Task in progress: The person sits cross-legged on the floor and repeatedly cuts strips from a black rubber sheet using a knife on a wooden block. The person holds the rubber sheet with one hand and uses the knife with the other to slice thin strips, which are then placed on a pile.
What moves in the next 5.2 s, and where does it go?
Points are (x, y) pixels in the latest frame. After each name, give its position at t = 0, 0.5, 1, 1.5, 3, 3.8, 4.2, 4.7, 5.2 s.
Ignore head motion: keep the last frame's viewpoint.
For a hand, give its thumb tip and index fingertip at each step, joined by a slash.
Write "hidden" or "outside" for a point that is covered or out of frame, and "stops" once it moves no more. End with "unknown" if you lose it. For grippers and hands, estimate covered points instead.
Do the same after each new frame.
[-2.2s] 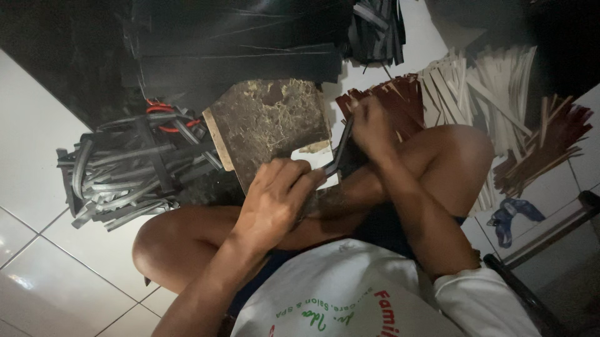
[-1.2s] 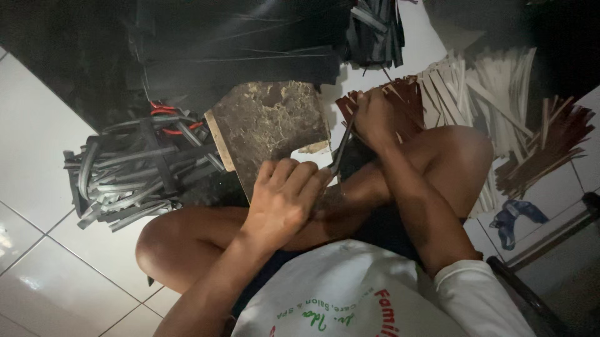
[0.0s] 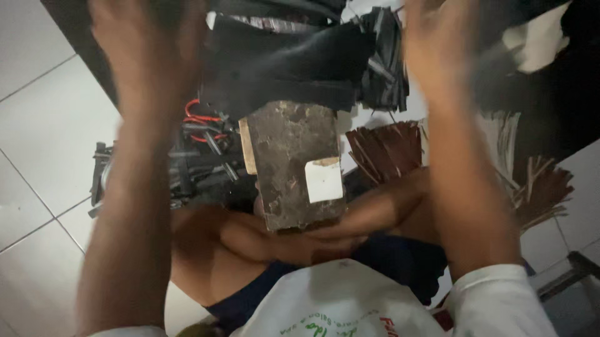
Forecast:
black rubber strip: hidden (289, 94) (293, 191) (285, 199) (299, 210) (336, 200) (341, 199) (349, 192) (384, 163)
left hand: (201, 19)/outside (262, 109)/(271, 84) (289, 207)/(286, 191) (317, 205)/(321, 185) (317, 211)/(331, 193) (324, 220)/(336, 195) (325, 218)/(336, 195) (328, 218)/(340, 193) (339, 210)/(351, 190)
right hand: (406, 12)/outside (328, 107)/(331, 87) (340, 199)/(332, 192) (341, 193)/(336, 181) (357, 170)/(354, 172) (364, 154)/(365, 157) (365, 147)/(368, 154) (369, 138)/(374, 145) (434, 116)/(439, 117)

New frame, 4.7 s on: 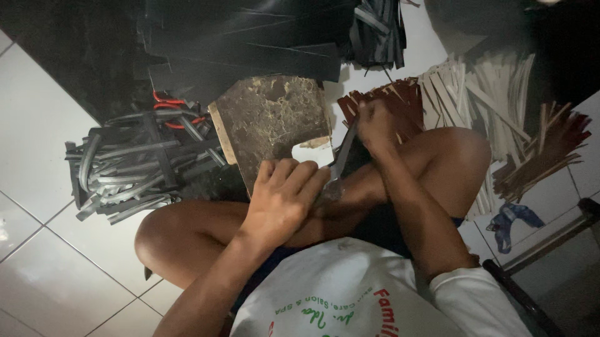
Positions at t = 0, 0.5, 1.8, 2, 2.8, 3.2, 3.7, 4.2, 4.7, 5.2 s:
black rubber strip: (338, 162) (373, 127) (279, 179) (277, 179) (286, 182) (289, 179) (305, 173) (328, 164) (335, 164) (340, 163)
left hand: (315, 195)/(325, 167) (325, 185)/(336, 162) (311, 183)/(314, 162) (309, 186)/(316, 166) (317, 184)/(326, 163) (306, 183)/(320, 164) (313, 188)/(324, 162) (315, 177)/(328, 160) (318, 176)/(332, 159) (320, 176)/(333, 160)
right hand: (359, 98)/(364, 105) (430, 66)/(435, 67) (339, 164)/(328, 151) (340, 164)/(328, 157) (341, 143)/(340, 147) (345, 140)/(344, 145) (353, 129)/(350, 136) (357, 118)/(355, 125) (361, 110)/(364, 119) (365, 108)/(368, 117)

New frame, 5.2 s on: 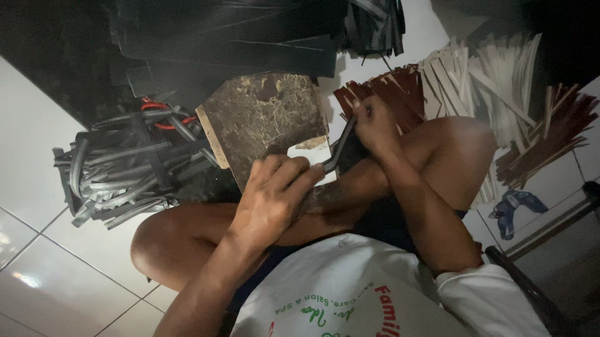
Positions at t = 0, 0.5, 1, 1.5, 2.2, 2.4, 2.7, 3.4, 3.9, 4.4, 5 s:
black rubber strip: (331, 165) (344, 148) (406, 118) (345, 129) (245, 146) (268, 187) (256, 194) (260, 198) (271, 201) (281, 192) (327, 169)
left hand: (307, 185)/(320, 168) (321, 192)/(330, 164) (341, 176)/(338, 155) outside (221, 177)/(233, 153) (270, 209)/(260, 192) (298, 198)/(301, 176) (286, 213)/(299, 183) (310, 197)/(321, 175) (302, 197)/(314, 178) (320, 199)/(326, 170)
right hand: (356, 103)/(360, 112) (363, 93)/(369, 99) (514, 42)/(519, 39) outside (323, 143)/(314, 135) (329, 186)/(319, 178) (334, 179)/(329, 165) (338, 184)/(316, 177) (335, 150)/(334, 152) (344, 136)/(342, 141) (357, 115)/(356, 124)

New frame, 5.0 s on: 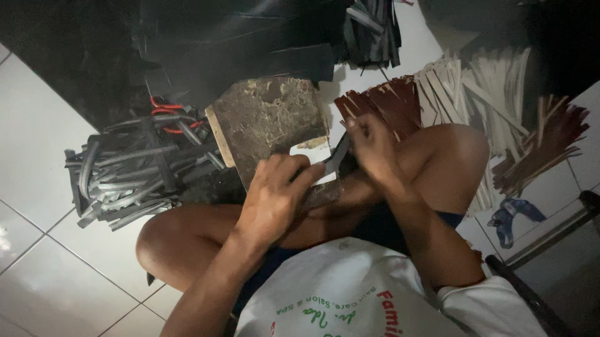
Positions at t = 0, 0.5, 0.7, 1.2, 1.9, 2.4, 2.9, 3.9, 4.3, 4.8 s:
black rubber strip: (323, 169) (331, 168) (336, 165) (350, 148) (321, 166) (285, 183) (268, 186) (280, 184) (289, 179) (317, 167)
left hand: (315, 193)/(320, 167) (324, 202)/(327, 166) (325, 204)/(327, 166) (327, 196)/(335, 162) (325, 158)/(339, 151) (299, 197)/(301, 169) (302, 196)/(311, 174) (304, 189)/(314, 170) (305, 184)/(317, 168) (322, 195)/(321, 165)
right hand: (351, 122)/(351, 131) (356, 110)/(359, 118) (359, 110)/(362, 121) (373, 103)/(379, 110) (332, 286)/(336, 266) (331, 175)/(320, 161) (334, 174)/(324, 168) (338, 142)/(336, 148) (345, 132)/(342, 138) (351, 123)/(349, 129)

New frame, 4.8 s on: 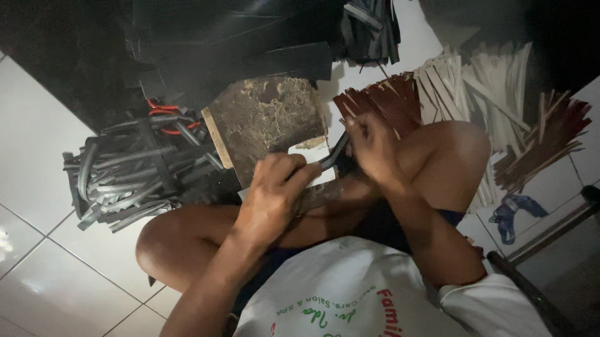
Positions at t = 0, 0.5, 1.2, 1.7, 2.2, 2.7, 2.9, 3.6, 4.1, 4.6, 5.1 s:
black rubber strip: (314, 168) (326, 166) (333, 161) (349, 140) (413, 98) hidden hidden hidden hidden hidden hidden
black rubber strip: hidden hidden hidden hidden hidden (241, 35) (243, 36) (265, 186) (256, 196) (260, 196) (271, 199)
left hand: (319, 198)/(318, 168) (314, 183)/(321, 165) (308, 185)/(322, 165) (331, 196)/(335, 162) (315, 150)/(309, 133) (224, 67)/(210, 21) (211, 69)/(212, 35) (263, 212)/(254, 192) (296, 195)/(297, 173) (285, 208)/(296, 181) (304, 193)/(314, 173)
right hand: (349, 122)/(347, 128) (356, 112)/(356, 124) (359, 104)/(362, 110) (376, 89)/(379, 97) (544, 14)/(552, 2) (296, 24)/outside (297, 33)/(289, 6) (342, 175)/(310, 162) (322, 176)/(311, 164) (335, 175)/(315, 170) (332, 148)/(332, 154)

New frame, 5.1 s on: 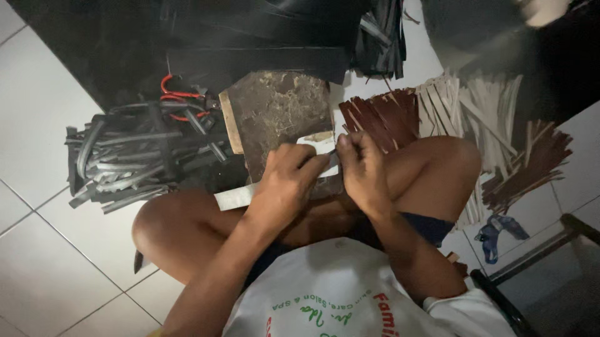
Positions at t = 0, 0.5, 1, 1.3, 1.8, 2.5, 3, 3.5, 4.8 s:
black rubber strip: (282, 181) (295, 175) (330, 162) (335, 161) (348, 156) (417, 112) (309, 157) (282, 174) (294, 175)
left hand: (315, 176)/(327, 158) (314, 177)/(327, 158) (326, 192)/(332, 155) (328, 188)/(334, 152) (326, 176)/(339, 152) (354, 175)/(360, 152) (297, 177)/(316, 138) (316, 179)/(320, 154) (313, 177)/(328, 157)
right hand: (342, 141)/(340, 148) (353, 131)/(349, 137) (365, 119)/(362, 129) (369, 114)/(369, 122) (375, 106)/(378, 113) (528, 88)/(507, 90) (341, 208)/(345, 191) (339, 164)/(331, 149) (345, 137)/(344, 143)

